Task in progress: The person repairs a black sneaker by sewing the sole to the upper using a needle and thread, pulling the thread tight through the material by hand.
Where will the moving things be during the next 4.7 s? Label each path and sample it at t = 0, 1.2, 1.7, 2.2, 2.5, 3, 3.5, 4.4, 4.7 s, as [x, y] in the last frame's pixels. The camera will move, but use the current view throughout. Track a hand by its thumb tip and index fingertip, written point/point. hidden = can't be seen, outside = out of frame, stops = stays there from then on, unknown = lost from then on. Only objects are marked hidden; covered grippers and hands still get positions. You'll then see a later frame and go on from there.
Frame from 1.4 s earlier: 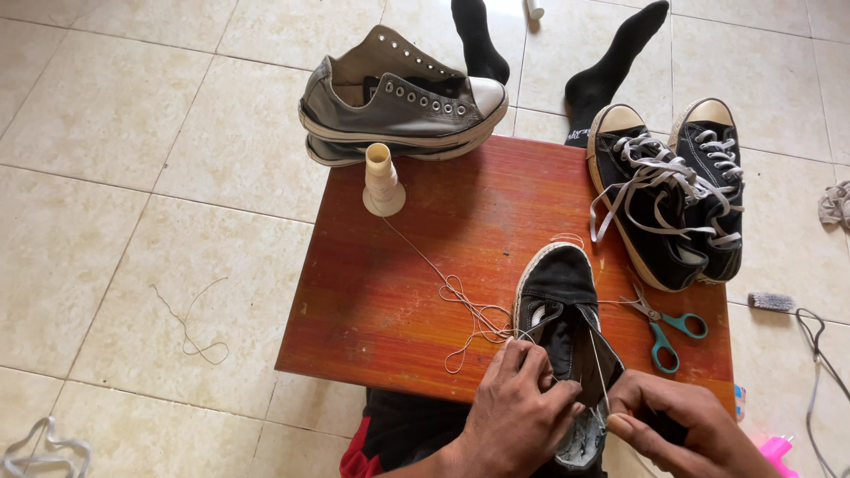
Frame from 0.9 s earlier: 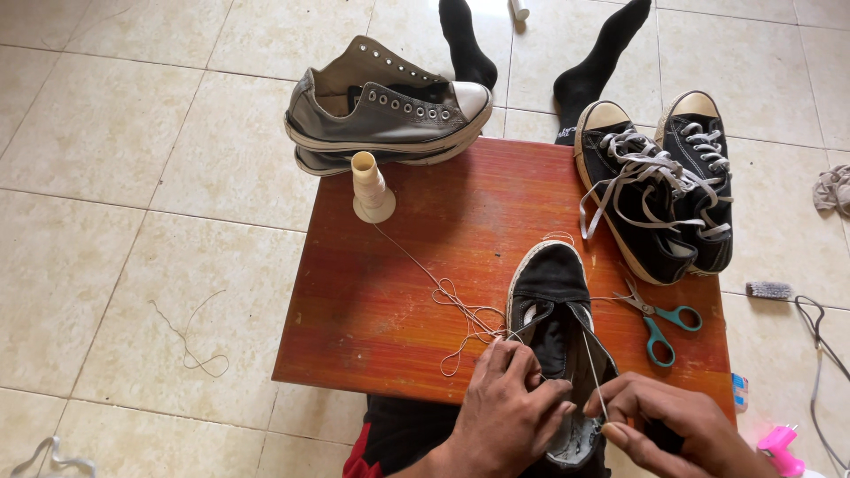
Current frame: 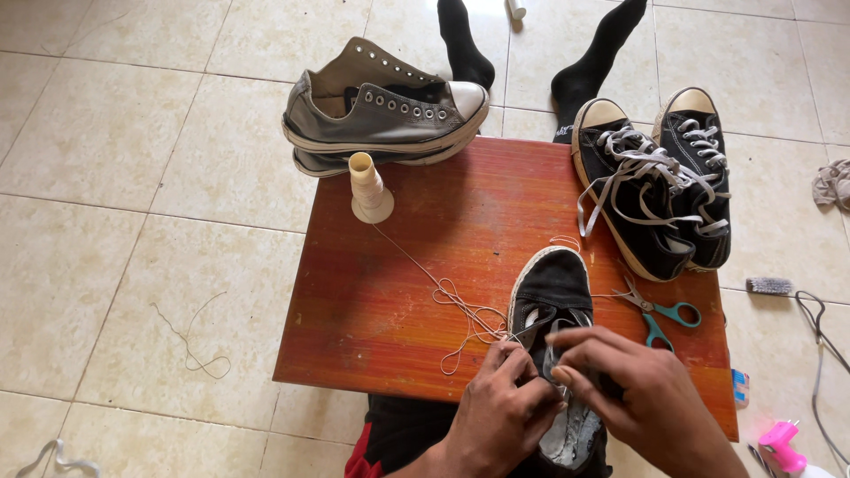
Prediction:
black sneaker with white side stripe: [555, 348] [553, 354] [551, 354] [559, 347] [546, 345] [525, 333] [478, 354] [492, 349] [481, 346]
black-handled sewing awl: [604, 382] [631, 376] [633, 375] [629, 365] [620, 371] [527, 391] [555, 374] [549, 387] [549, 384]
white sewing thread: [465, 316] [472, 315] [476, 314] [458, 315] [441, 290] [456, 290] stops
left hand: [564, 401]/[547, 396] [589, 430]/[576, 436] [516, 381]/[534, 373] [423, 301]/[413, 264] [544, 335]/[534, 334] [514, 332]/[518, 323] [465, 333]/[473, 321] [492, 349]/[489, 344] [484, 342]/[481, 346]
right hand: [561, 375]/[562, 375] [605, 352]/[599, 354] [605, 352]/[598, 353] [615, 326]/[606, 332] [593, 347]/[588, 351] [491, 368]/[509, 349] [514, 357]/[527, 312] [512, 368]/[525, 330] [514, 369]/[522, 330]

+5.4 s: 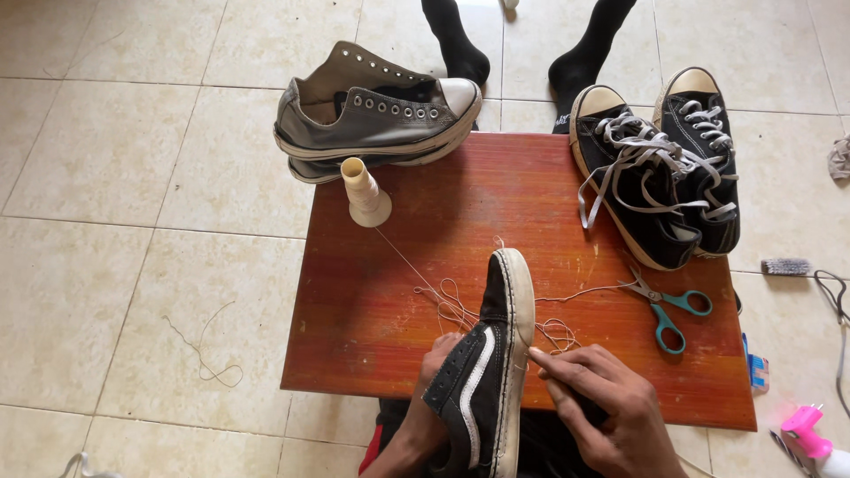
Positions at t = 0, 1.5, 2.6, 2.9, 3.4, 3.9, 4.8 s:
black sneaker with white side stripe: [489, 365] [489, 373] [487, 392] [494, 379] [496, 360] [486, 378] [492, 386]
black-handled sewing awl: [579, 398] [595, 353] [617, 294] [612, 310] [597, 319] [578, 407] [577, 411]
white sewing thread: [449, 305] [450, 302] [448, 333] stops
left hand: [484, 359]/[468, 382] [485, 365]/[469, 371] [488, 371]/[463, 394] [494, 367]/[473, 387] [492, 334]/[473, 355] [492, 375]/[466, 395] [490, 384]/[480, 400]
right hand: [548, 385]/[531, 351] [563, 353]/[546, 345] [603, 280]/[607, 269] [598, 296]/[601, 286] [570, 306]/[568, 294] [548, 405]/[547, 391] [544, 403]/[538, 392]

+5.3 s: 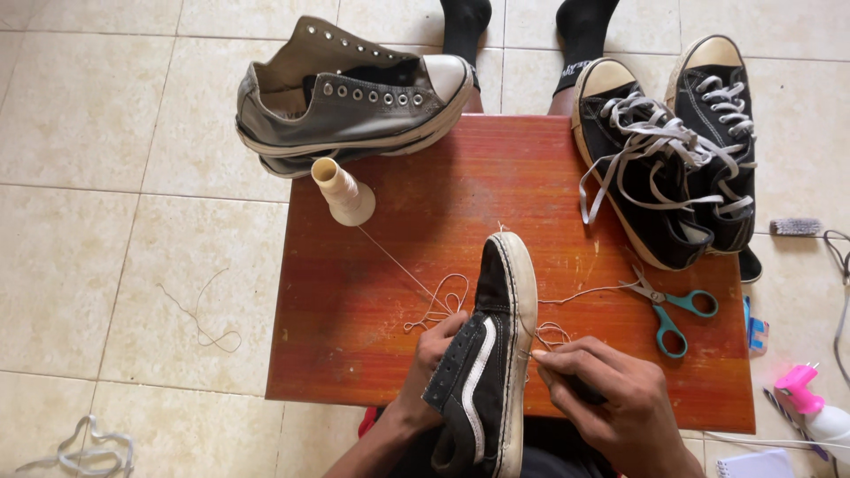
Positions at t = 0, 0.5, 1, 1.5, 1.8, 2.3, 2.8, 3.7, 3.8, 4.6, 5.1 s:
black sneaker with white side stripe: [489, 356] [491, 348] [490, 347] [491, 348] [491, 347] [494, 348] [502, 363] [497, 368] [498, 366] [506, 355] [502, 351]
white sewing thread: [440, 305] [440, 305] [440, 305] [440, 305] [440, 305] [440, 305] [440, 305] [440, 305] [440, 305] [440, 327] [440, 320]
left hand: [486, 351]/[462, 372] [486, 352]/[460, 370] [487, 352]/[466, 367] [488, 354]/[470, 367] [487, 353]/[471, 366] [492, 344]/[473, 358] [509, 375]/[476, 390] [514, 384]/[484, 387] [519, 385]/[499, 386] [449, 446]/[462, 443] [493, 378]/[491, 374]
right hand: [543, 372]/[537, 363] [550, 372]/[544, 360] [549, 373]/[541, 359] [551, 373]/[540, 359] [549, 371]/[541, 359] [549, 359]/[560, 369] [558, 391]/[566, 390] [541, 390]/[554, 393] [534, 389]/[549, 386] [549, 390]/[550, 386] [540, 386]/[547, 386]

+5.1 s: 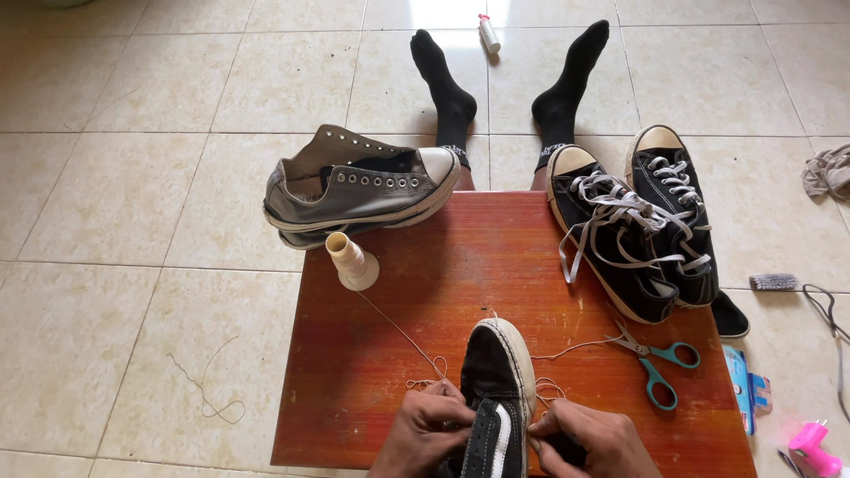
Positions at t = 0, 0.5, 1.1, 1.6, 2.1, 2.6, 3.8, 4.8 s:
black-handled sewing awl: [563, 443] [556, 444] [552, 441] [552, 439] [546, 441] [546, 442] [539, 438] [559, 436]
white sewing thread: [437, 374] [437, 374] [437, 374] [433, 373] [432, 371] [432, 372] [430, 378] [538, 429]
left hand: [489, 433]/[487, 428] [503, 423]/[499, 430] [498, 423]/[493, 435] [493, 431]/[500, 420] [480, 416]/[481, 422] [462, 419]/[457, 441] [470, 429]/[474, 433] [484, 427]/[474, 430]
right hand: [535, 440]/[541, 440] [540, 446]/[539, 438] [530, 445]/[538, 437] [524, 432]/[529, 432] [516, 437]/[521, 435] [516, 436]/[522, 439] [530, 439]/[550, 438] [511, 431]/[583, 441]

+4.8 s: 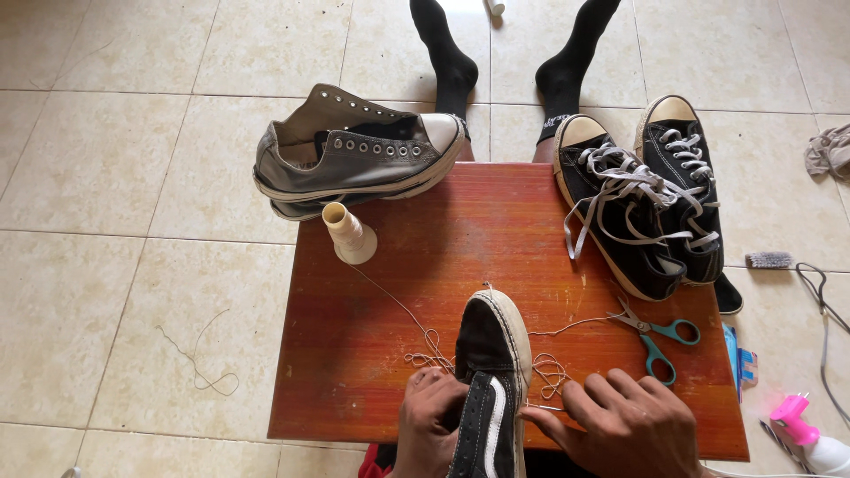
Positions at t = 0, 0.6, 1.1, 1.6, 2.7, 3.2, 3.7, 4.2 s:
black sneaker with white side stripe: [491, 388] [481, 386] [483, 387] [482, 387] [487, 381] [491, 380] [506, 377] [489, 377]
black-handled sewing awl: [564, 412] [572, 411] [564, 405] [574, 397] [563, 411] [588, 409] [586, 396] [589, 401]
white sewing thread: [542, 404] [531, 369] [520, 406] [532, 390] [522, 404] [536, 401] [546, 379] [535, 374]
left hand: [487, 401]/[477, 405] [463, 389]/[458, 407] [467, 390]/[470, 397] [464, 389]/[468, 401] [465, 392]/[435, 418] [431, 394]/[438, 427] [515, 433]/[501, 402] [495, 409]/[483, 407]
right hand: [516, 406]/[588, 416] [524, 422]/[544, 417] [527, 405]/[530, 412] [554, 386]/[542, 391] [527, 403]/[542, 422] [555, 404]/[548, 415] [558, 390]/[544, 398] [564, 407]/[546, 396]

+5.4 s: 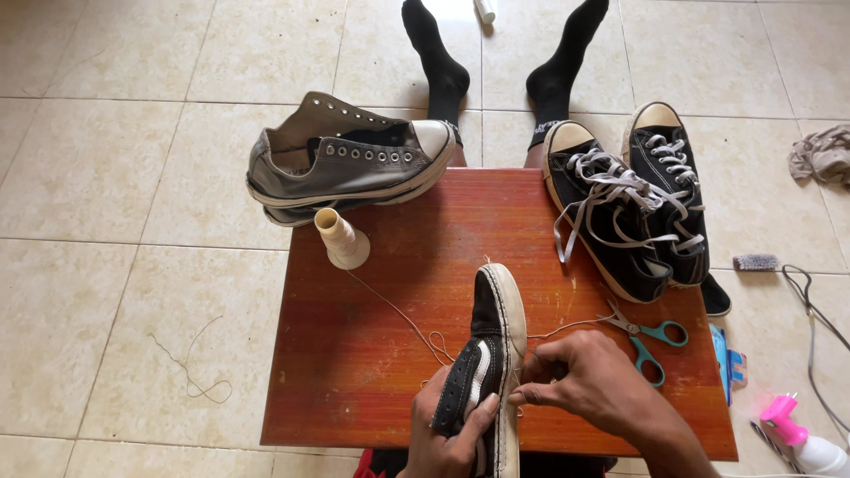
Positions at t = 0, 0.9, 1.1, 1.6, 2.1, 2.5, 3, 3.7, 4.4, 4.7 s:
black sneaker with white side stripe: [486, 372] [470, 374] [464, 373] [454, 376] stops
black-handled sewing awl: hidden [666, 356] [710, 343] [609, 398] [570, 384] [535, 383] [639, 389] [539, 373] [526, 376] [547, 367]
white sewing thread: [522, 372] [542, 367] [542, 362] [513, 372] [500, 359] [492, 355] [523, 354] [496, 352] [490, 348] [503, 355]
left hand: [492, 400]/[489, 385] [477, 397]/[470, 387] [472, 396]/[462, 391] [459, 391]/[442, 410] [454, 389]/[442, 394] [458, 389]/[455, 393] [457, 392]/[449, 389] [458, 393]/[448, 385] [460, 388]/[451, 396] [463, 389]/[455, 393]
right hand: [510, 401]/[530, 398] [629, 356]/[635, 375] [691, 361]/[682, 362] [559, 424]/[565, 407] [530, 376]/[532, 386] [493, 367]/[492, 363] [610, 380]/[633, 397] [500, 358]/[495, 346] [494, 353]/[490, 339] [516, 356]/[516, 363]

